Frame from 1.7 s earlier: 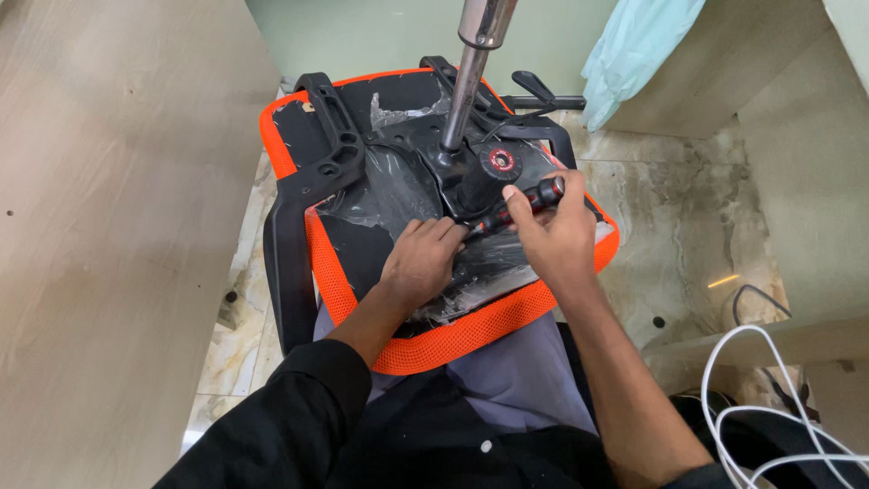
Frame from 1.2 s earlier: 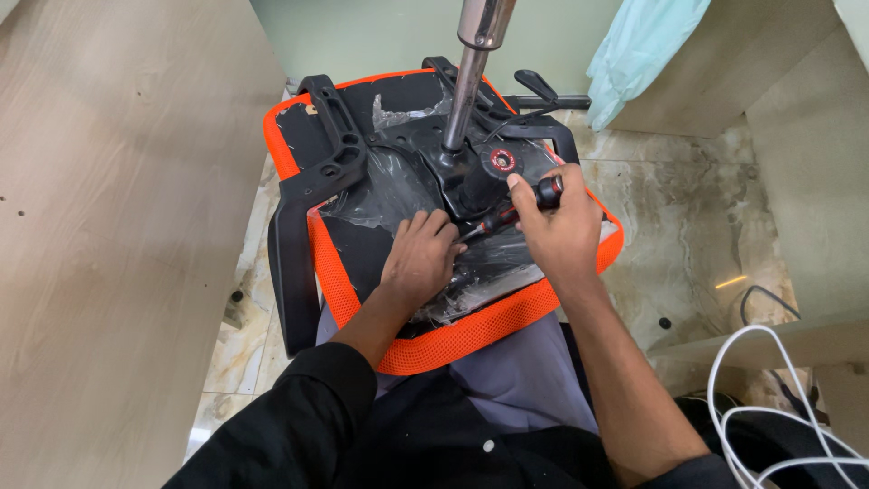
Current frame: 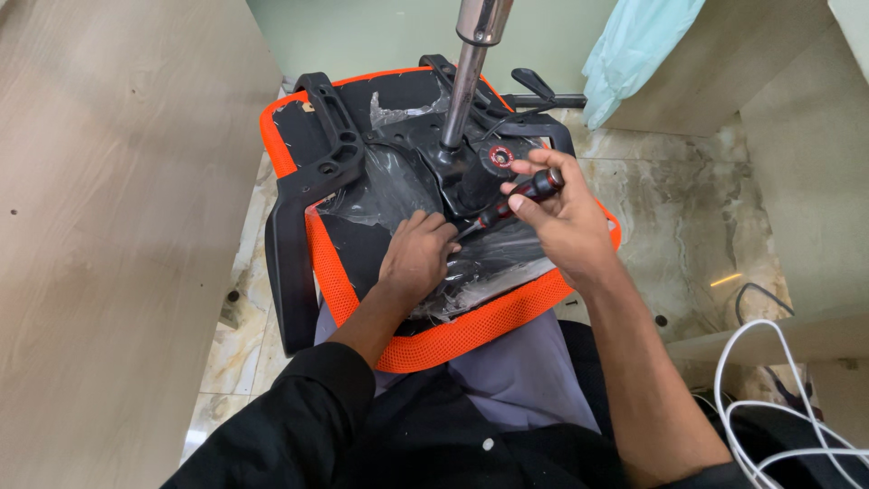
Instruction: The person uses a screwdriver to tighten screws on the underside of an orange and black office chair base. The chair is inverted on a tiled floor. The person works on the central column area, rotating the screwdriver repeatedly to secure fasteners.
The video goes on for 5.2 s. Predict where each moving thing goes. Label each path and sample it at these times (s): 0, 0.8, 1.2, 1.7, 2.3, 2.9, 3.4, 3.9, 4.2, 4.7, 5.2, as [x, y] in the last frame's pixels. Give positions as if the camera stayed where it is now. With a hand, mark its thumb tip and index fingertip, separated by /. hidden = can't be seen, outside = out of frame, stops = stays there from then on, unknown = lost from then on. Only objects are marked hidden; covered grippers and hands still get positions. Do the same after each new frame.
left hand: [459, 245]/[456, 234] [458, 247]/[459, 232] [456, 245]/[460, 232] [425, 220]/[428, 209] [463, 244]/[460, 233] stops
right hand: [512, 197]/[531, 161] [508, 183]/[538, 171] [512, 201]/[517, 163] [512, 191]/[531, 182] [504, 196]/[539, 184] [502, 185]/[516, 176] [504, 186]/[522, 168] [498, 207]/[521, 184] [507, 215]/[517, 189] [500, 212]/[511, 195] [489, 202]/[502, 209]

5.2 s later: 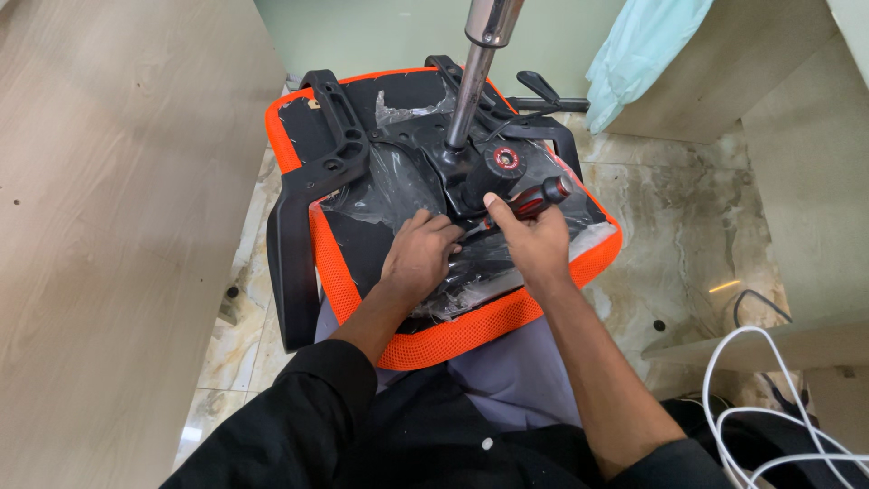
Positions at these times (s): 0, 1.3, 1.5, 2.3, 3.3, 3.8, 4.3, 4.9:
red and black screwdriver: [516, 209] [514, 205] [515, 205] [511, 204] [514, 206] [516, 203] [517, 209] [496, 199]
right hand: [491, 201]/[504, 209] [502, 213]/[514, 186] [492, 207]/[505, 192] [493, 214]/[505, 184] [492, 217]/[500, 197] [487, 212]/[501, 204] [488, 209]/[501, 211] [458, 214]/[484, 200]

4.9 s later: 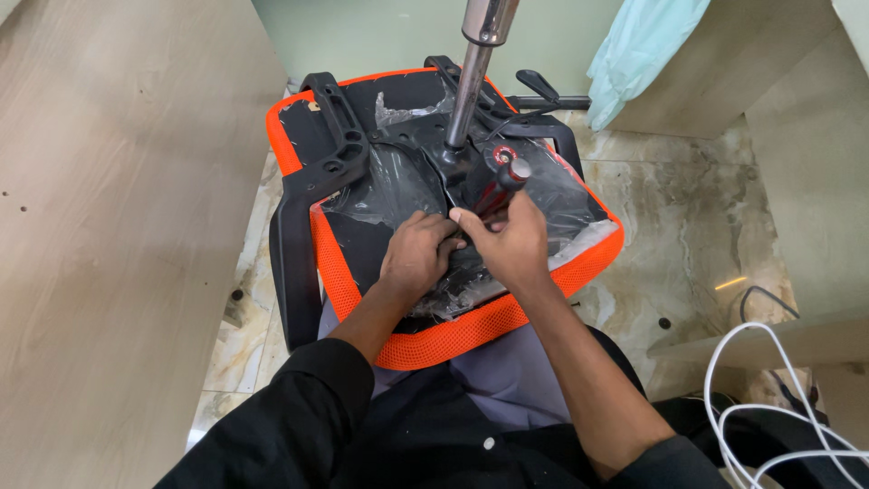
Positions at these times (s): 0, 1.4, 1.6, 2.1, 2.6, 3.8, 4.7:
red and black screwdriver: [494, 198] [410, 251] [408, 227] [506, 210] [510, 204] [513, 204] [503, 198]
left hand: [462, 241]/[458, 229] [439, 244]/[438, 245] [439, 239]/[436, 232] [458, 252]/[444, 242] [457, 248]/[449, 241] [458, 249]/[461, 232] [455, 241]/[452, 237]
right hand: [457, 214]/[483, 200] [410, 264]/[423, 234] [404, 243]/[404, 211] [466, 211]/[489, 217] [492, 213]/[504, 198] [479, 213]/[492, 207] [470, 211]/[475, 200]

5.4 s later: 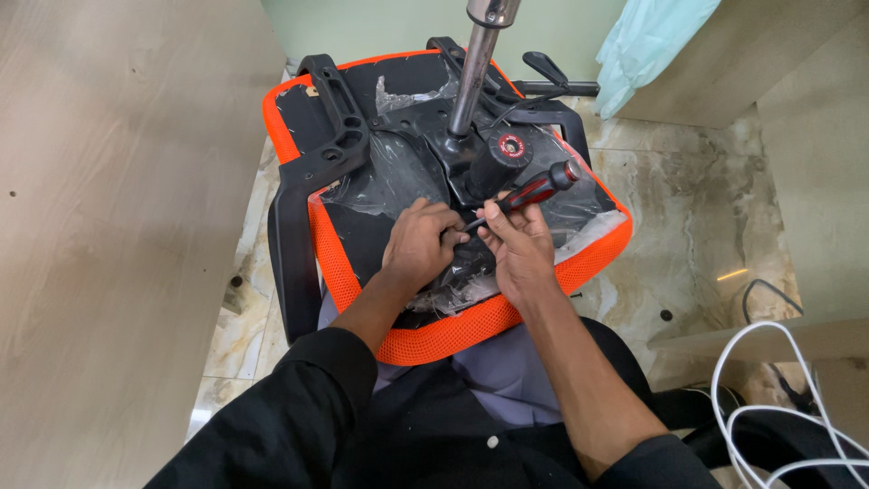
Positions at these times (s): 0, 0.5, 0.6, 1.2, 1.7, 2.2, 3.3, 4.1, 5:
red and black screwdriver: [517, 198] [524, 202] [522, 201] [523, 201] [523, 199] [533, 206] [536, 216] [528, 199] [519, 194]
right hand: [490, 207]/[500, 193] [480, 208]/[495, 196] [487, 209]/[497, 191] [505, 209]/[512, 184] [502, 188]/[522, 177] [527, 184]/[563, 167] [536, 192]/[560, 186] [522, 202]/[541, 177] [506, 205]/[533, 158]

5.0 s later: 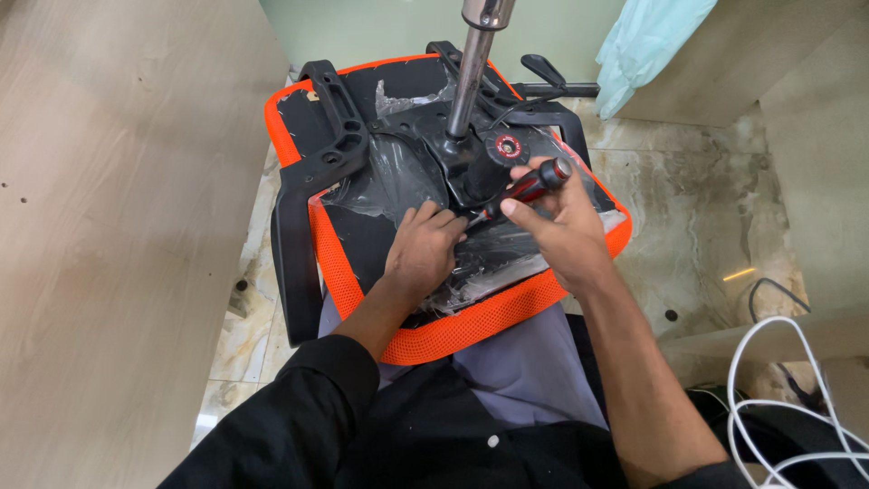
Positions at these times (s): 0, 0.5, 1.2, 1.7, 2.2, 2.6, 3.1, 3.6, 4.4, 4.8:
right hand: [503, 205]/[529, 158] [507, 189]/[536, 164] [520, 200]/[533, 175] [531, 202]/[548, 158] [524, 196]/[544, 166] [511, 175]/[524, 177] [520, 172]/[546, 173] [513, 185]/[537, 163] [518, 200]/[534, 171] [517, 179]/[527, 185]

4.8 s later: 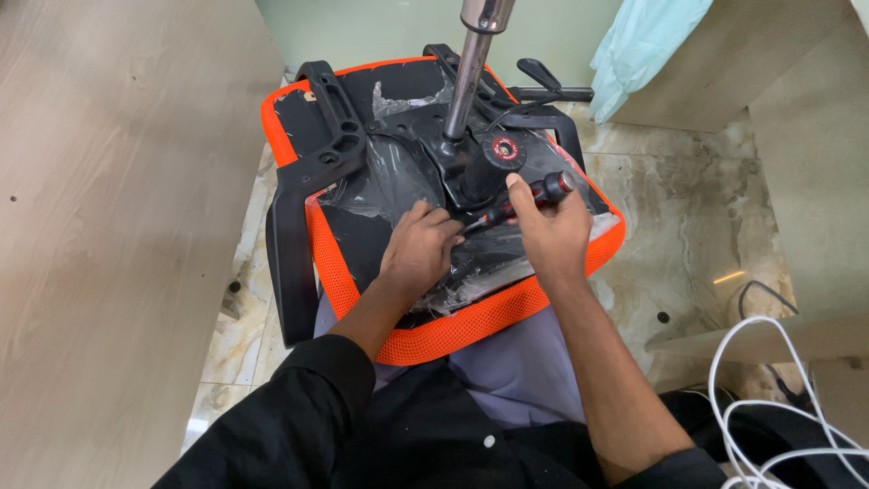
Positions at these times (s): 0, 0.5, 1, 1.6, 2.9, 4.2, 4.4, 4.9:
right hand: [513, 181]/[523, 186] [499, 193]/[520, 184] [502, 198]/[521, 174] [495, 205]/[516, 194] [499, 181]/[523, 167] [491, 192]/[509, 183] [507, 208]/[518, 169] [494, 210]/[511, 180]

